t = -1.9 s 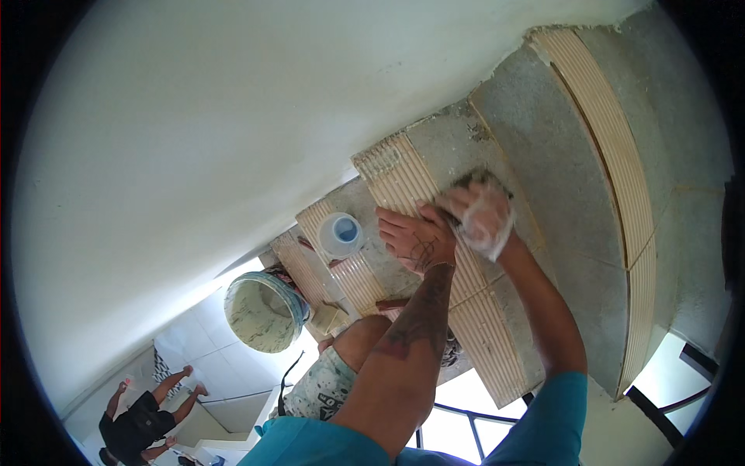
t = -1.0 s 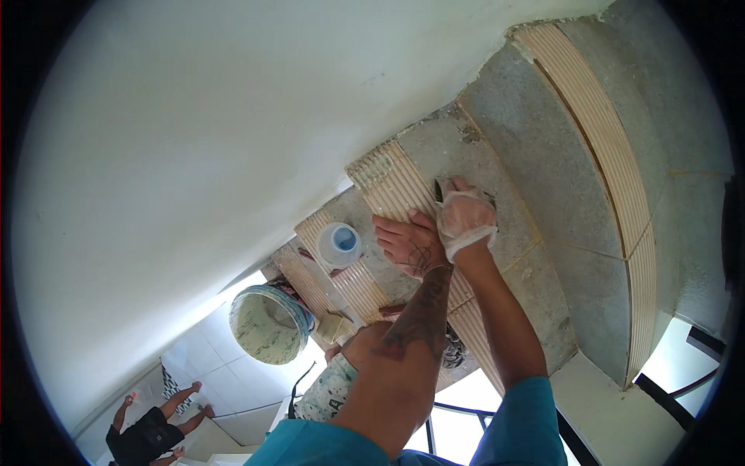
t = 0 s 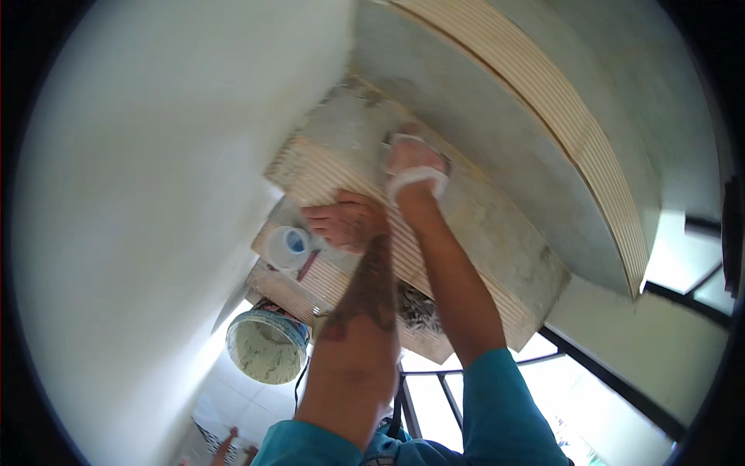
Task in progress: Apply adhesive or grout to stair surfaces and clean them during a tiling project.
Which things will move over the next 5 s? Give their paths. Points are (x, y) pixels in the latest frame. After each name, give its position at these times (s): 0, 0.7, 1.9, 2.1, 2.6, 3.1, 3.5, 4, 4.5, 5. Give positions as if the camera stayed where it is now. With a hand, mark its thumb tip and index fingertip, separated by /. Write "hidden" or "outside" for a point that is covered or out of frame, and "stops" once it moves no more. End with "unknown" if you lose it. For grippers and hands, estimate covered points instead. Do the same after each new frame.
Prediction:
reddish-brown sanding block: (368, 293) (368, 293) (368, 293) (368, 293) (367, 305) (512, 253) (445, 212) (434, 192) (412, 168) (368, 135)
dark flat scraping pad: (407, 143) (467, 358) (435, 339) (435, 339) (435, 339) hidden hidden hidden hidden hidden
left hand: (336, 192)/(304, 210) (315, 188)/(296, 202) (263, 223)/(255, 232) (261, 235)/(255, 244) (295, 209)/(288, 218) (329, 190)/(303, 201) (325, 200)/(293, 224) (338, 193)/(305, 214) stops
right hand: (409, 160)/(414, 153) (459, 361)/(470, 350) (377, 349)/(393, 328) (378, 326)/(385, 311) (377, 317)/(381, 307) (517, 260)/(523, 251) (458, 217)/(460, 203) (443, 203)/(437, 191) (423, 190)/(412, 175) (380, 173)/(363, 157)

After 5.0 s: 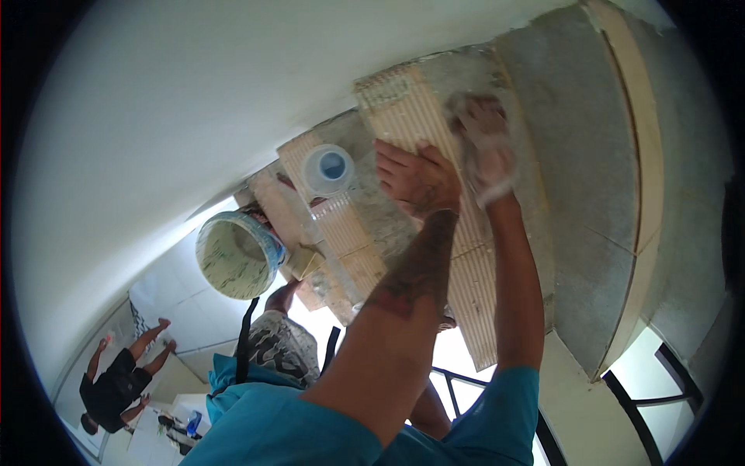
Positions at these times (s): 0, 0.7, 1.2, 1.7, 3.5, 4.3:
reddish-brown sanding block: (473, 107) (462, 89) (453, 75) (433, 88) (484, 85) (469, 77)
left hand: (411, 147)/(365, 147) (380, 118)/(371, 133) (381, 119)/(370, 134) (372, 115)/(360, 130) stops
right hand: (463, 148)/(457, 123) (450, 125)/(449, 108) (448, 108)/(448, 91) (429, 105)/(427, 89) (443, 87)/(444, 73) (435, 81)/(437, 68)

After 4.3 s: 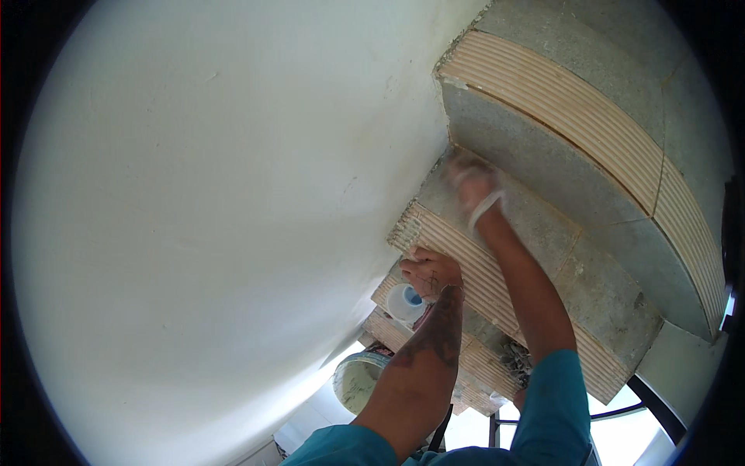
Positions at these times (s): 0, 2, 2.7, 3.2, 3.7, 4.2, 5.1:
reddish-brown sanding block: (464, 169) (477, 217) (474, 232) (470, 199) (447, 200) (482, 206) (476, 249)
right hand: (443, 194)/(438, 182) (478, 217)/(478, 209) (466, 222)/(479, 218) (465, 200)/(476, 198) (453, 194)/(461, 188) (474, 204)/(482, 202) (470, 233)/(479, 230)

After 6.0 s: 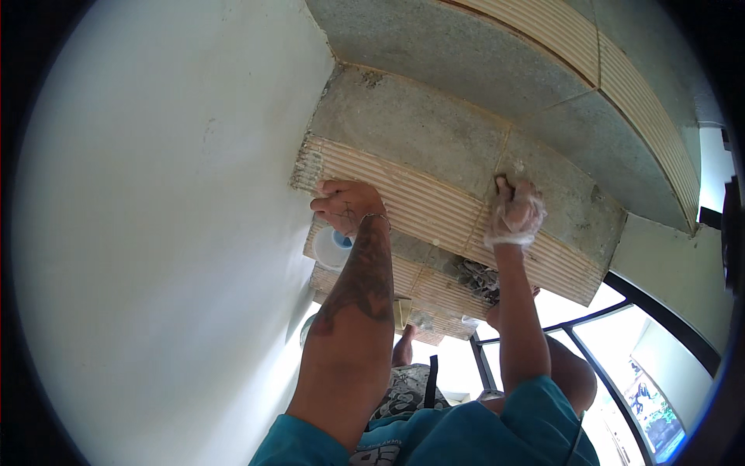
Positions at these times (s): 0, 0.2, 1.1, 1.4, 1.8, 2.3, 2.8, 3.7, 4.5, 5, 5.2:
reddish-brown sanding block: (503, 189) (407, 115) (526, 202) (515, 181) (530, 164) (510, 207) (535, 165) (472, 160) (524, 213) (533, 181) (536, 196)
left hand: (326, 184)/(330, 200) (339, 181)/(335, 196) (322, 188)/(323, 199) (333, 186)/(326, 196) (327, 184)/(326, 195) (329, 197)/(323, 204) (341, 192)/(331, 206) (338, 195)/(320, 193) (334, 189)/(322, 198) (336, 190)/(328, 202) (342, 186)/(333, 199)
right hand: (489, 168)/(493, 165) (420, 127)/(427, 120) (526, 180)/(537, 179) (526, 168)/(536, 168) (522, 153)/(531, 154) (522, 184)/(530, 187) (530, 166)/(539, 173) (492, 168)/(501, 169) (546, 201)/(548, 205) (529, 176)/(537, 170) (532, 190)/(537, 180)

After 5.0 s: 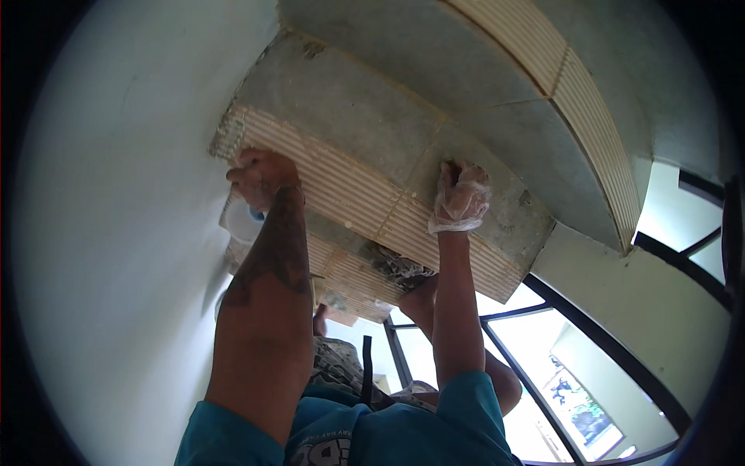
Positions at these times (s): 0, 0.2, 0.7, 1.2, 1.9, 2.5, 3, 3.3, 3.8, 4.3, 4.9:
reddish-brown sanding block: (452, 176) (453, 190) (453, 168) (461, 178) (447, 181) (452, 189) (455, 176) (432, 164) (422, 190) (436, 185) (485, 181)
left hand: (249, 165)/(240, 176) (255, 161)/(246, 174) (256, 163)/(245, 173) (252, 154)/(253, 174) (246, 168)/(238, 174) (250, 153)/(249, 177) (254, 164)/(248, 173) (244, 166)/(237, 177) (239, 168)/(231, 165) (253, 153)/(242, 149) (243, 154)/(224, 158)
right hand: (448, 170)/(457, 165) (449, 184)/(456, 175) (453, 170)/(457, 164) (457, 167)/(460, 157) (449, 171)/(447, 161) (452, 178)/(453, 172) (449, 167)/(454, 162) (436, 169)/(443, 163) (420, 196)/(427, 183) (448, 201)/(456, 190) (492, 187)/(496, 183)

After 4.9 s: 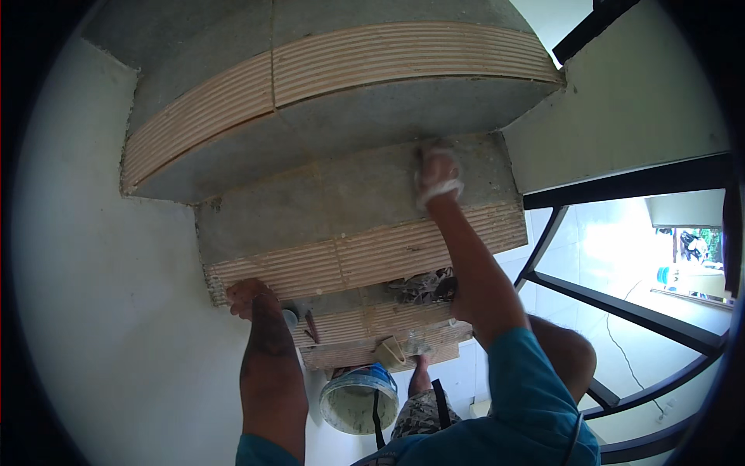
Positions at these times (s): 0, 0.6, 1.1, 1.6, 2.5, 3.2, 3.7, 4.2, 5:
reddish-brown sanding block: (423, 163) (456, 150) (428, 188) (501, 164) (505, 176) (494, 178) (410, 227) (390, 265) (388, 261)
left hand: (252, 289)/(241, 299) (237, 287)/(244, 301) (242, 291)/(248, 305) (249, 278)/(245, 293) (249, 282)/(246, 297) (240, 284)/(242, 300) (228, 290)/(218, 287) (319, 368)/(313, 366) (380, 391)/(379, 392)
right hand: (431, 162)/(434, 155) (454, 153)/(459, 148) (450, 179)/(456, 163) (499, 182)/(502, 160) (511, 184)/(515, 167) (484, 187)/(486, 174) (404, 247)/(395, 229) (389, 285)/(379, 273) (426, 330)/(432, 328)

